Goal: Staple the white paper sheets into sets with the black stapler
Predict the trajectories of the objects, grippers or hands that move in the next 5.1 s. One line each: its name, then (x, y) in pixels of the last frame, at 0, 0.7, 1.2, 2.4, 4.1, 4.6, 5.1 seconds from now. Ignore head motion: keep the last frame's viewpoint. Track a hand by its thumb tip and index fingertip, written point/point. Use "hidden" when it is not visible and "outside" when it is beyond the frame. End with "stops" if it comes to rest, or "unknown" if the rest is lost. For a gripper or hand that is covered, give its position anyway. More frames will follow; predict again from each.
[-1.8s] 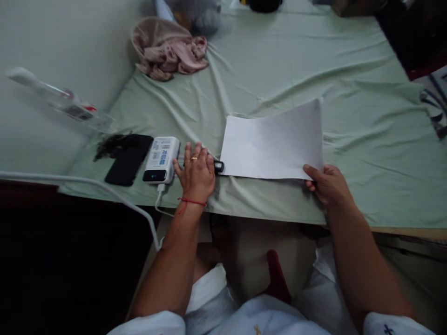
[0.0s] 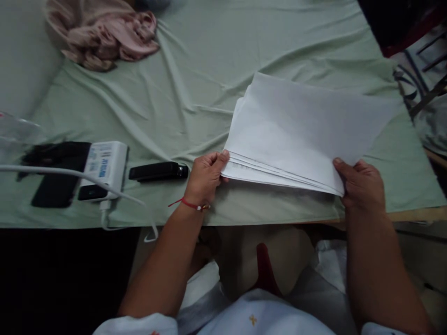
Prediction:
stack of white paper sheets: (302, 136) (289, 141) (288, 137) (292, 108) (295, 195) (289, 133) (288, 143)
left hand: (236, 147)/(226, 167) (217, 140)/(221, 157) (222, 145)/(218, 160) (221, 161)/(214, 152) (235, 180)/(237, 172) (230, 162)/(232, 156) (230, 168)/(225, 163)
right hand: (331, 160)/(340, 161) (319, 161)/(329, 162) (317, 160)/(329, 163) (327, 167)/(345, 153) (328, 179)/(312, 171) (317, 165)/(325, 160) unknown

